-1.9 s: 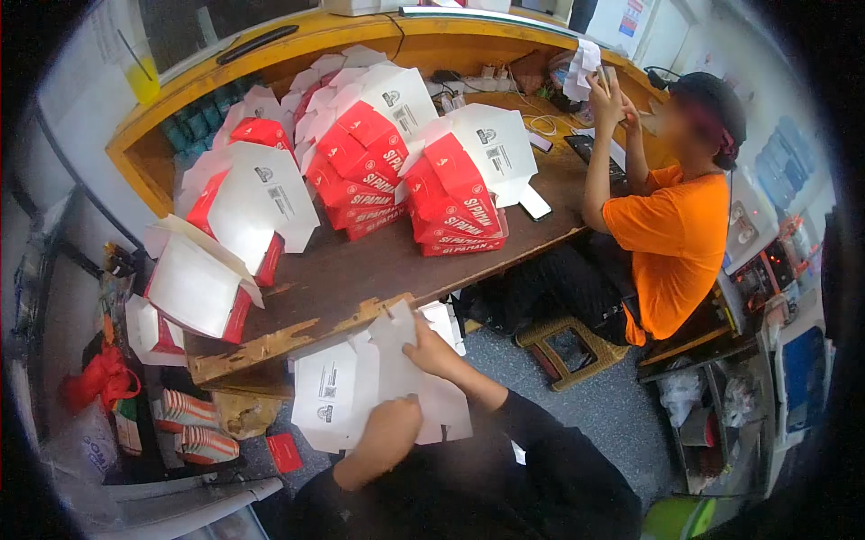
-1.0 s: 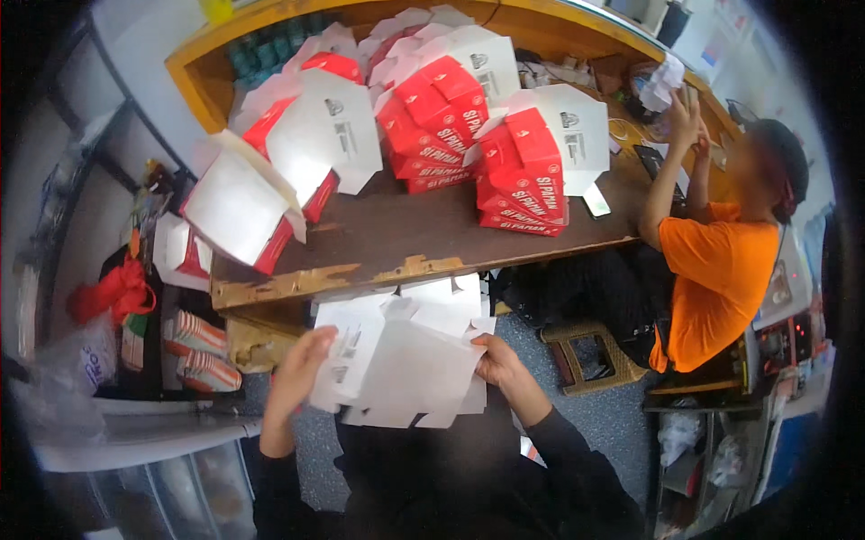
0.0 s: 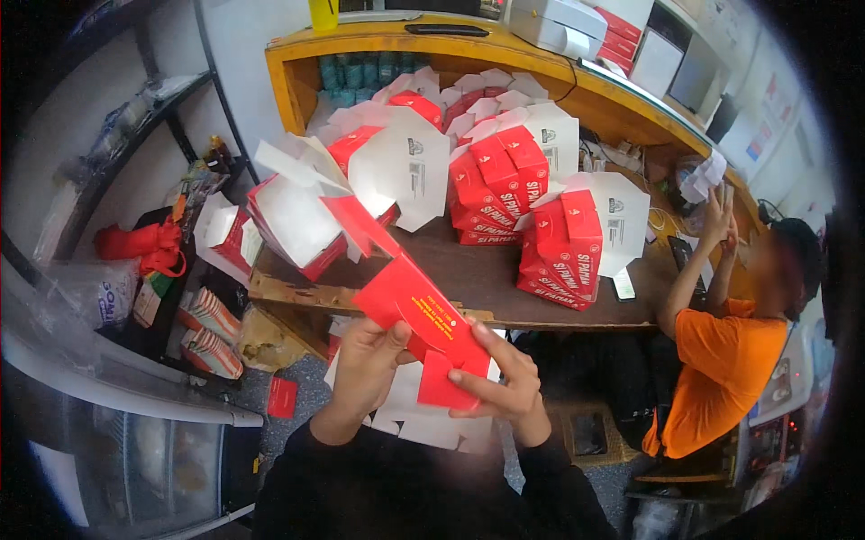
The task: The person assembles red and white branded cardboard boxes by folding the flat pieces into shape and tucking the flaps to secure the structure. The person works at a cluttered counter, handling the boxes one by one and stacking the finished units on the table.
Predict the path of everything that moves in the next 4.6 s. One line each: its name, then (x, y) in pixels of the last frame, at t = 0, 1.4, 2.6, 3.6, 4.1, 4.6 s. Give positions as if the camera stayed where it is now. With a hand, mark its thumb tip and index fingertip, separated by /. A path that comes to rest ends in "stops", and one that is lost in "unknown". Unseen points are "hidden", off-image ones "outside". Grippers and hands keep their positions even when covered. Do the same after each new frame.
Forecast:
red and white cardboard box: (406, 308) (423, 314) (448, 277) (404, 314) (410, 310) (434, 308)
left hand: (396, 326)/(414, 311) (403, 344)/(402, 351) (414, 373)/(415, 346) (410, 328)/(410, 307) (444, 354)/(438, 324) (401, 362)/(417, 354)
right hand: (447, 414)/(452, 371) (439, 341)/(442, 325) (531, 295)/(518, 271) (457, 391)/(450, 361) (451, 359)/(460, 327) (445, 377)/(453, 331)

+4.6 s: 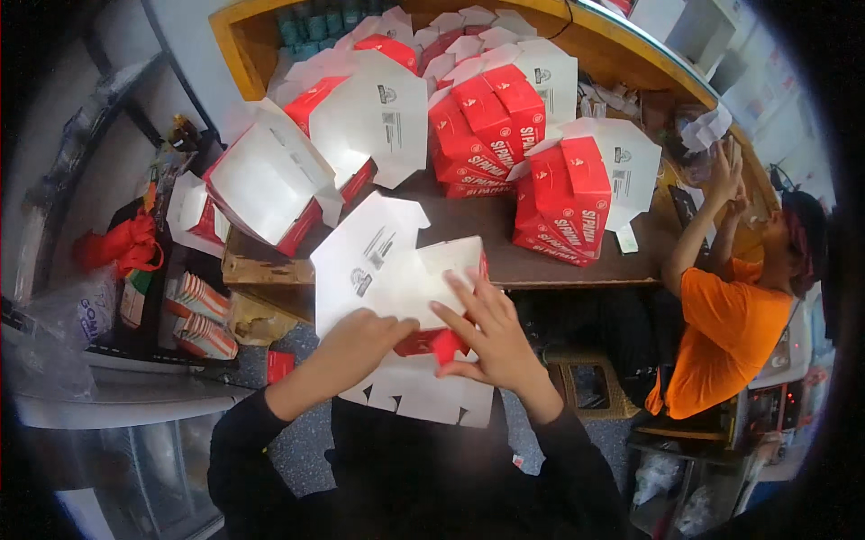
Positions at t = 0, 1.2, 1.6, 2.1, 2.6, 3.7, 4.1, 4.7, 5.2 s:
red and white cardboard box: (419, 283) (692, 211) (594, 182) (625, 175) stops
red and white cardboard box: (412, 386) (412, 386) (455, 359) (458, 390) (324, 344) hidden (232, 443) (244, 431) (317, 314)
left hand: (388, 344)/(406, 333) (497, 386)/(471, 347) (477, 372)/(466, 364) (412, 381)/(412, 370) (271, 356)/(277, 343) (377, 365)/(435, 331) (304, 398)/(276, 349) (512, 305)/(522, 286) (533, 277)/(545, 286)
right hand: (438, 361)/(443, 310) (695, 208)/(694, 206) (609, 161)/(609, 176) (580, 282)/(573, 293) (419, 363)/(425, 329) (527, 420)/(490, 421) (423, 431)/(401, 415) (493, 367)/(510, 326) (526, 330)/(538, 300)

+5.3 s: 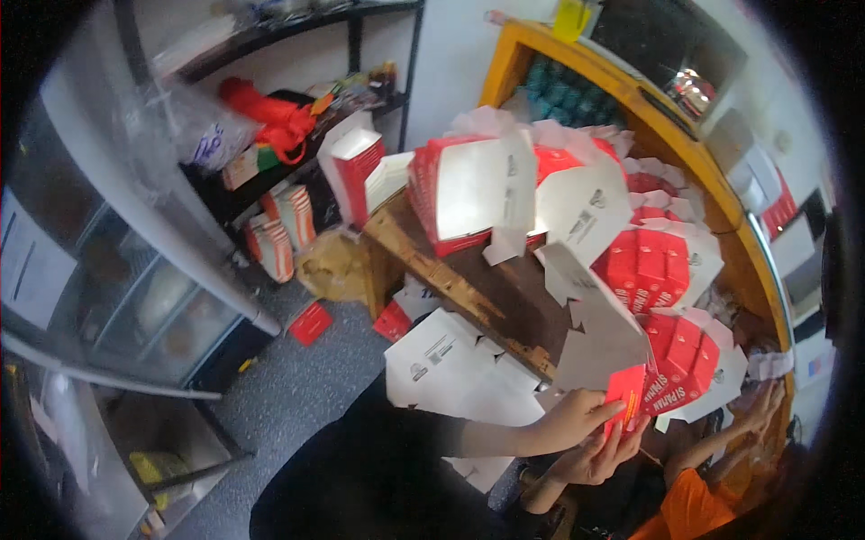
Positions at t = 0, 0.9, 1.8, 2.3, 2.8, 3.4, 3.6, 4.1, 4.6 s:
red and white cardboard box: (604, 354) (537, 357) (517, 338) (585, 365) (527, 329) (515, 327) (519, 328) (522, 359) (491, 389)
left hand: (623, 402)/(617, 411) (489, 387)/(498, 380) (508, 359)/(500, 361) (459, 466)/(522, 407) (499, 338)/(490, 299) (528, 339)/(533, 328) (529, 366)/(532, 351) (474, 395)/(482, 393) (466, 406)/(474, 402)
right hand: (604, 433)/(621, 419) (579, 392)/(587, 368) (518, 397)/(541, 363) (636, 401)/(627, 378) (501, 413)/(509, 396) (520, 417)/(540, 397) (530, 402)/(556, 385) (499, 429)/(525, 397) (482, 427)/(491, 421)

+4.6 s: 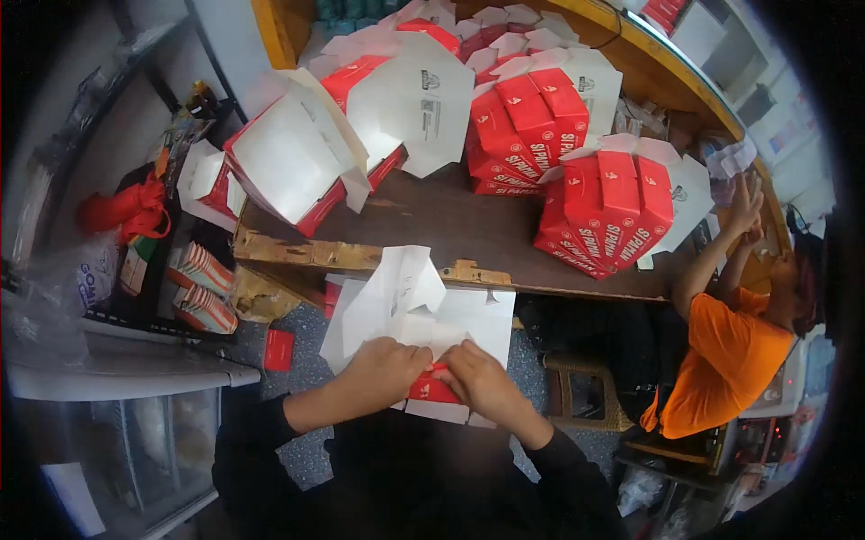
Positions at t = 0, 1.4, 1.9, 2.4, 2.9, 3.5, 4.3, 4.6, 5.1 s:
red and white cardboard box: (426, 337) (454, 227) stops
red and white cardboard box: (473, 321) (418, 345) (443, 348) (365, 411) (289, 354) (329, 328) (433, 235) (434, 227) (395, 231)
left hand: (410, 369)/(414, 361) (494, 397)/(490, 387) (508, 408)/(504, 396) (314, 360)/(338, 365) (264, 353)/(265, 319) (320, 345)/(343, 327) (370, 356)/(392, 334) (367, 339)/(383, 317) (372, 311)/(376, 313)
right hand: (439, 379)/(445, 369) (508, 326)/(516, 305) (524, 337)/(544, 297) (432, 398)/(413, 359) (369, 432)/(356, 411) (392, 386)/(381, 358) (514, 349)/(487, 307) (553, 323)/(545, 303) (435, 279)/(446, 264)

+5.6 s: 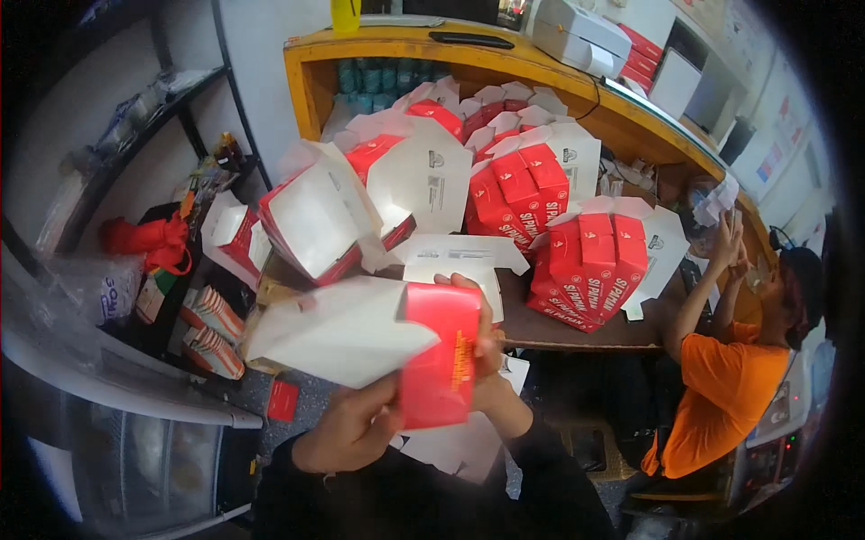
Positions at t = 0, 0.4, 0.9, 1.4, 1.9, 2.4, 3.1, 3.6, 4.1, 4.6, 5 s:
red and white cardboard box: (406, 344) (408, 278) (282, 318) (316, 307) (308, 353) (306, 301) (362, 456) (414, 414) (441, 271) (448, 276) (448, 276)
red and white cardboard box: (457, 443) (457, 443) (457, 443) (457, 443) (457, 443) (457, 443) (457, 443) (457, 443) (457, 443) (434, 383) (443, 391)
left hand: (409, 418)/(415, 376) (380, 410)/(370, 373) (234, 382)/(215, 354) (257, 354)/(232, 312) (274, 367)/(249, 313) (317, 363)/(296, 327) (350, 479)/(350, 474) (391, 493)/(392, 483) (499, 439)/(488, 413) (478, 415)/(459, 419) (461, 423)/(456, 424)
right hand: (442, 367)/(477, 278) (509, 291)/(491, 251) (327, 427)/(312, 416) (377, 421)/(350, 404) (403, 435)/(384, 408) (377, 377)/(373, 356) (391, 473)/(391, 452) (424, 473)/(435, 448) (410, 301)/(443, 268) (505, 383)/(524, 363) (471, 396)/(509, 363)

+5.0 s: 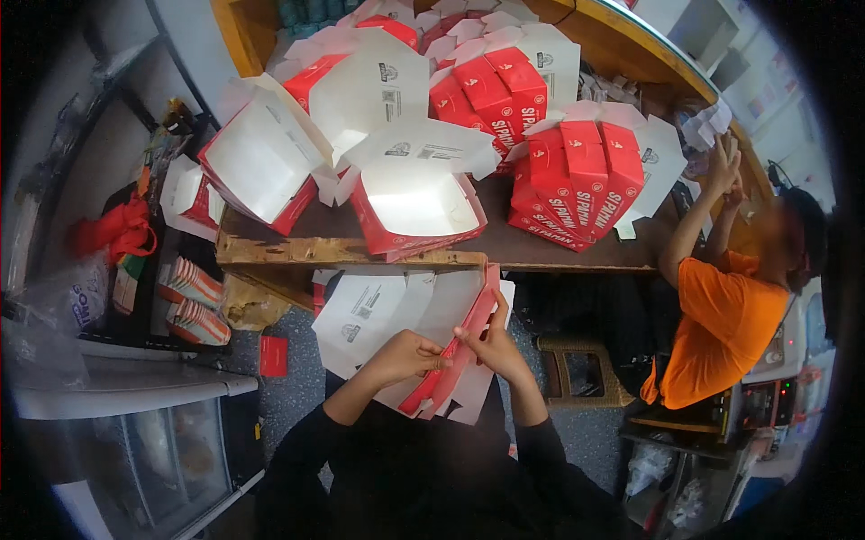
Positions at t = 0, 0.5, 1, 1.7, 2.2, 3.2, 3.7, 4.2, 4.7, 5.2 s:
red and white cardboard box: (419, 337) (360, 324) (262, 381) (196, 337) (197, 332) (247, 393) (223, 389) (192, 346) (206, 364) (183, 388)
left hand: (449, 361)/(445, 362) (328, 384)/(329, 374) (211, 376)/(248, 342) (252, 335)/(275, 328) (253, 331)/(268, 330) (287, 398)/(292, 402) (275, 387)/(283, 389) (343, 472)/(288, 379) (220, 403)/(204, 385) (217, 378)/(219, 360)
right hand: (458, 330)/(497, 290) (476, 350)/(493, 306) (346, 382)/(301, 379) (338, 382)/(309, 360) (323, 379)/(291, 349) (287, 365)/(272, 352) (314, 398)/(273, 343) (356, 272)/(340, 251) (303, 404)/(271, 400) (311, 413)/(275, 390)

